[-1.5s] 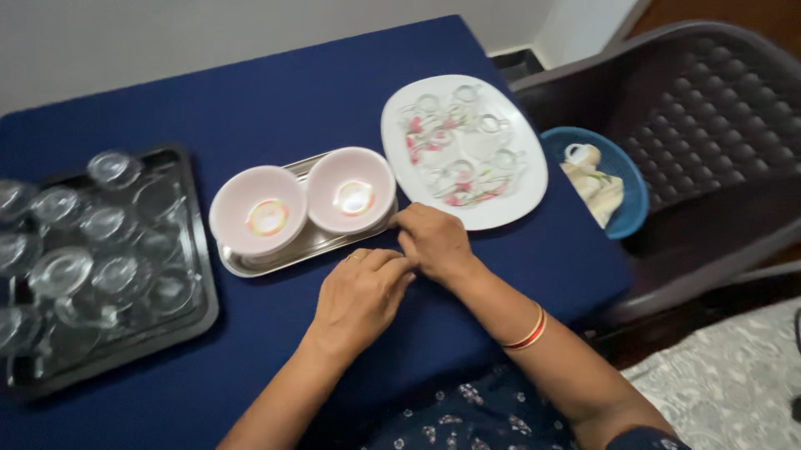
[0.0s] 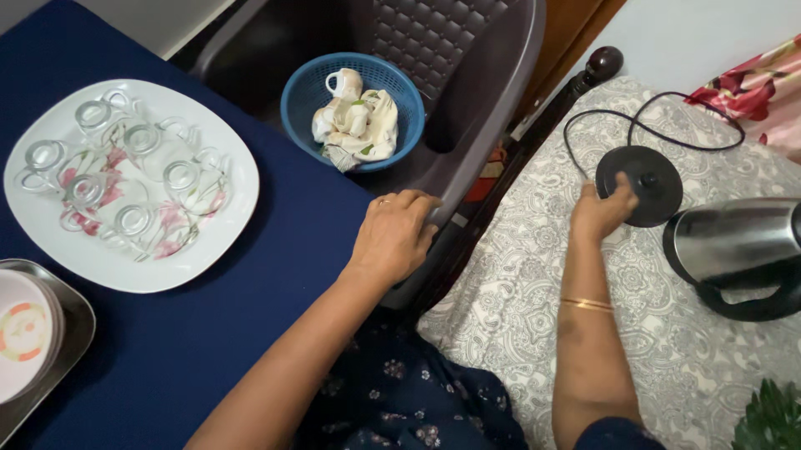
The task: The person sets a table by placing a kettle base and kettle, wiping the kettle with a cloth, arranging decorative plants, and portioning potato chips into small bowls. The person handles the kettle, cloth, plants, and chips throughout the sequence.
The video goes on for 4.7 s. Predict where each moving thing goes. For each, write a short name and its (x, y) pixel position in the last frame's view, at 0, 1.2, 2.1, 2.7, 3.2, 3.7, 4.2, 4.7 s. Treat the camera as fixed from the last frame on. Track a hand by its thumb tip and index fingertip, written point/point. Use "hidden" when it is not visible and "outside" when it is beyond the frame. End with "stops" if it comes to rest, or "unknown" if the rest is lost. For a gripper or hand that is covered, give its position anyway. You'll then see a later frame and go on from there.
round black kettle base with cord: (640, 185) (614, 213) (496, 258) (328, 278) (337, 309) (375, 313) (369, 172) outside
left hand: (431, 229)/(437, 203) (553, 228)/(527, 206) (452, 241)/(458, 200) (272, 258)/(293, 217) (289, 289)/(306, 240) (336, 293)/(353, 248) (84, 291)/(149, 204) unknown
right hand: (587, 181)/(620, 174) (616, 212)/(633, 205) (560, 185)/(520, 189) (570, 162)/(618, 156) (494, 147)/(520, 116) (459, 189)/(463, 177) (442, 211)/(447, 208) (423, 226)/(431, 224)

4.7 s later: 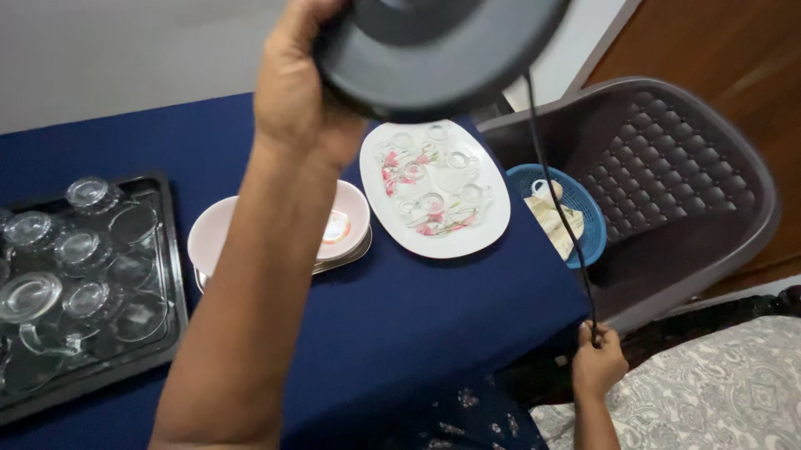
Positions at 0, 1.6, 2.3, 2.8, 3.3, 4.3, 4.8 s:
round black kettle base with cord: (441, 25) (252, 134) (257, 146) (257, 146) (267, 148) (263, 148) (255, 141)
left hand: outside (238, 148)/(214, 132) (268, 100)/(248, 80) (265, 108)/(245, 84) (255, 133)/(248, 116) (229, 154)/(226, 138) (235, 153)/(224, 138)

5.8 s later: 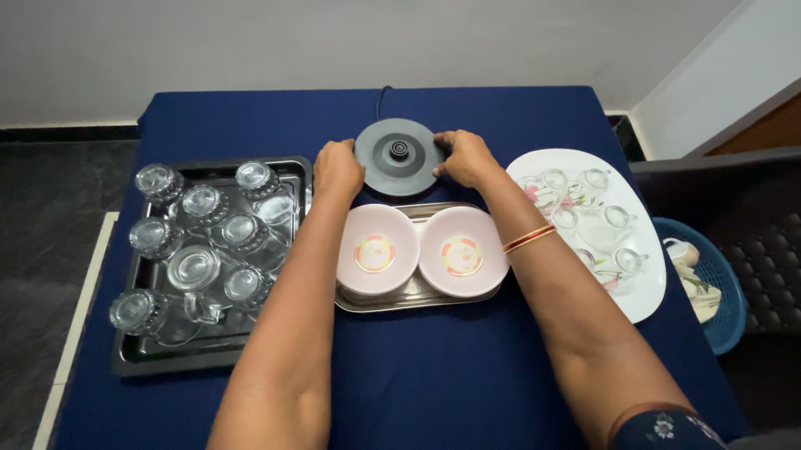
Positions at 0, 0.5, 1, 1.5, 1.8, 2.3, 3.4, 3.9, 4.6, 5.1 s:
round black kettle base with cord: (399, 156) (399, 146) (397, 136) (397, 136) (396, 135) (398, 138) hidden hidden hidden (402, 153)
steel electric kettle with black handle: hidden hidden hidden hidden hidden hidden outside outside outside (756, 316)
left hand: (355, 165)/(352, 141) (372, 182)/(352, 133) (372, 170)/(350, 124) (369, 166)/(351, 131) (372, 164)/(349, 130) (372, 169)/(354, 137) outside outside outside (596, 324)/(552, 236)
right hand: (436, 174)/(436, 136) (440, 175)/(436, 132) (438, 163)/(435, 123) (437, 163)/(439, 126) (429, 159)/(439, 129) (429, 165)/(434, 137) outside outside outside outside

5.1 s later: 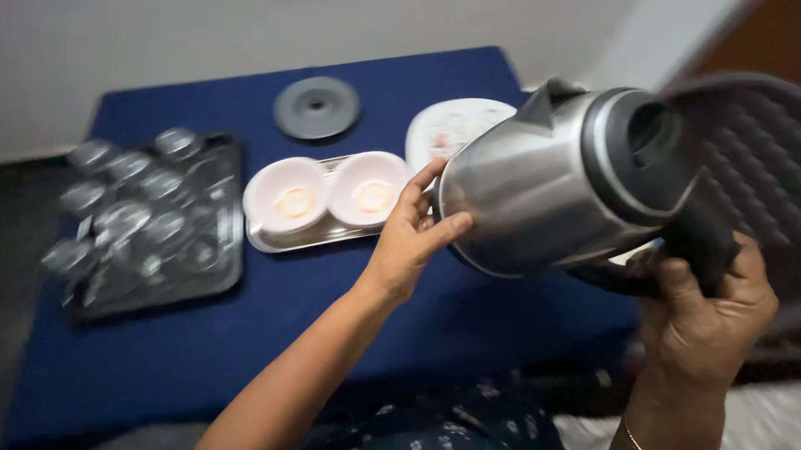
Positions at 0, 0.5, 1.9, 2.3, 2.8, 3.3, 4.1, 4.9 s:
steel electric kettle with black handle: (566, 185) (350, 251) (323, 61) stops
cream cloth with leaf print: (634, 236) (634, 236) (634, 236) (634, 236) (634, 236) (634, 236) (634, 236) (610, 228)
left hand: (466, 222)/(442, 163) (293, 310)/(275, 261) (347, 104)/(315, 70) (352, 112)/(327, 78) (367, 102)/(334, 66) (643, 236)/(655, 203) (660, 252)/(673, 231) (657, 246)/(671, 226)
right hand: (670, 262)/(680, 245) (443, 278)/(454, 238) (354, 73)/(365, 50) (360, 93)/(369, 54) (395, 121)/(392, 79) (646, 172)/(655, 156) (600, 244)/(616, 237) (632, 242)/(641, 240)

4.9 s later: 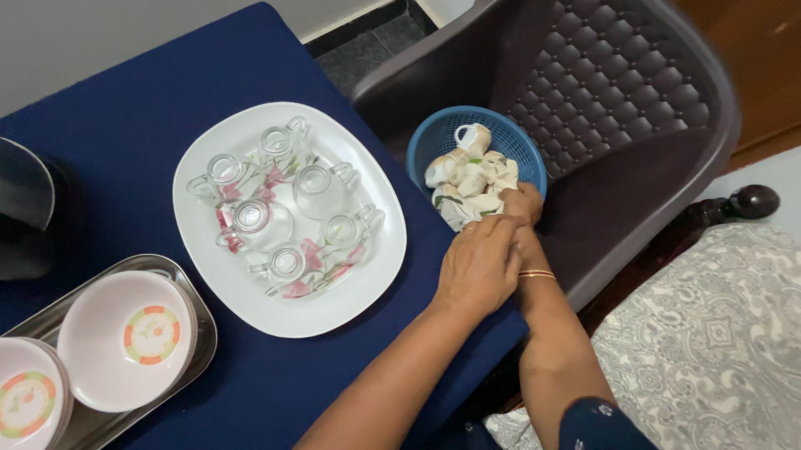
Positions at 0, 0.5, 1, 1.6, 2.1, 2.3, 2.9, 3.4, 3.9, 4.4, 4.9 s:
steel electric kettle with black handle: (25, 207) (25, 207) (25, 207) (25, 207) (25, 207) outside outside outside outside outside outside
cream cloth with leaf print: (479, 190) (542, 234) (526, 280) outside outside outside outside outside outside outside outside
left hand: (515, 250)/(521, 221) (558, 283)/(508, 177) (534, 272)/(520, 213) (415, 393)/(349, 276) outside outside outside outside outside outside outside
right hand: (506, 193)/(513, 186) (564, 228)/(549, 188) (564, 297)/(552, 243) (365, 417)/(384, 314) outside outside outside outside outside outside outside

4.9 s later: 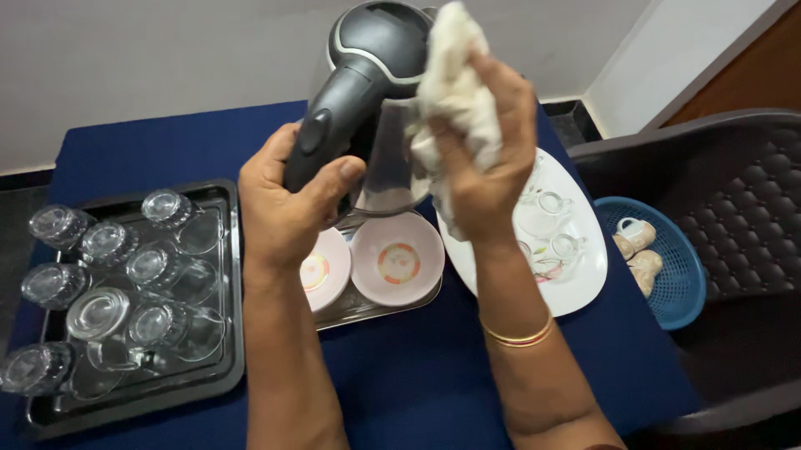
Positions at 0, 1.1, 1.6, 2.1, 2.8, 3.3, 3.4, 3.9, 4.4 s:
steel electric kettle with black handle: (379, 103) (348, 100) (373, 165) (415, 163) (339, 221) (310, 216) (299, 195) (265, 132) (351, 212)
cream cloth with leaf print: (453, 106) (466, 127) (483, 151) (530, 105) (462, 164) (412, 145) (424, 142) (398, 161) (456, 191)
left hand: (352, 160)/(336, 147) (253, 160)/(271, 149) (242, 204)/(269, 185) (318, 196)/(285, 172) (209, 179)/(197, 132) (194, 161)/(197, 135) (179, 159)/(184, 134) (164, 162)/(153, 141) (232, 133)/(213, 116)
right hand: (430, 118)/(470, 63) (454, 116)/(477, 64) (475, 136)/(463, 87) (513, 134)/(522, 57) (445, 190)/(459, 115) (415, 156)/(388, 137) (430, 146)/(405, 120) (393, 188)/(404, 126) (439, 159)/(405, 133)

